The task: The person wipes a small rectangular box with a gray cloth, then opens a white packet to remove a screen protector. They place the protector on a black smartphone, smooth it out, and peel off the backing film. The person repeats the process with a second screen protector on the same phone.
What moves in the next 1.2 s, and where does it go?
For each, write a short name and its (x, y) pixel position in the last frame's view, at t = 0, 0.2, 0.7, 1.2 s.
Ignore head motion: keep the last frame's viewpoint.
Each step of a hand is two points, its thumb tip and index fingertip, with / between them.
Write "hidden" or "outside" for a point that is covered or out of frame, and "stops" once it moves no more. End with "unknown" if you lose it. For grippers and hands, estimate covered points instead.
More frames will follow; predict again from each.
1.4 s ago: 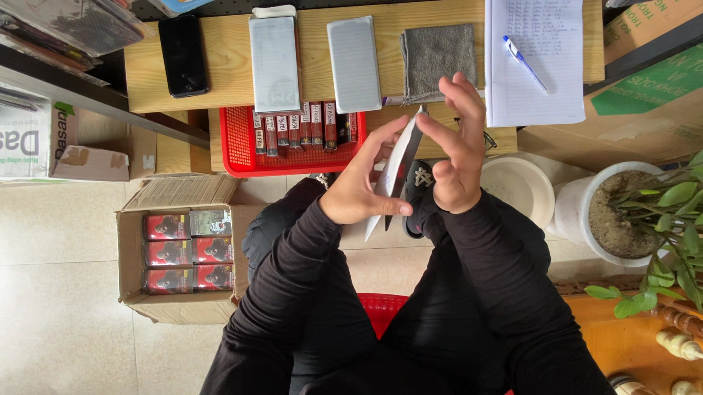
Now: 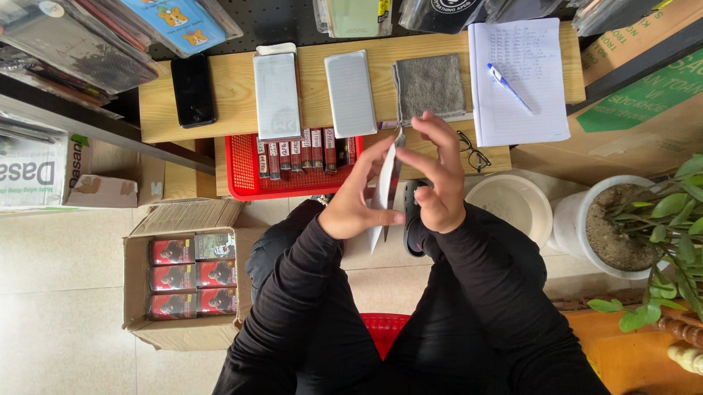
black screen protector with white sleeve: (386, 189) (382, 187) (321, 149) (341, 159)
left hand: (407, 230)/(393, 143) (394, 213)/(393, 154) (293, 139)/(339, 121) (310, 143)/(360, 128)
right hand: (422, 201)/(395, 158) (427, 188)/(403, 143) (368, 233)/(360, 178) (387, 204)/(370, 162)

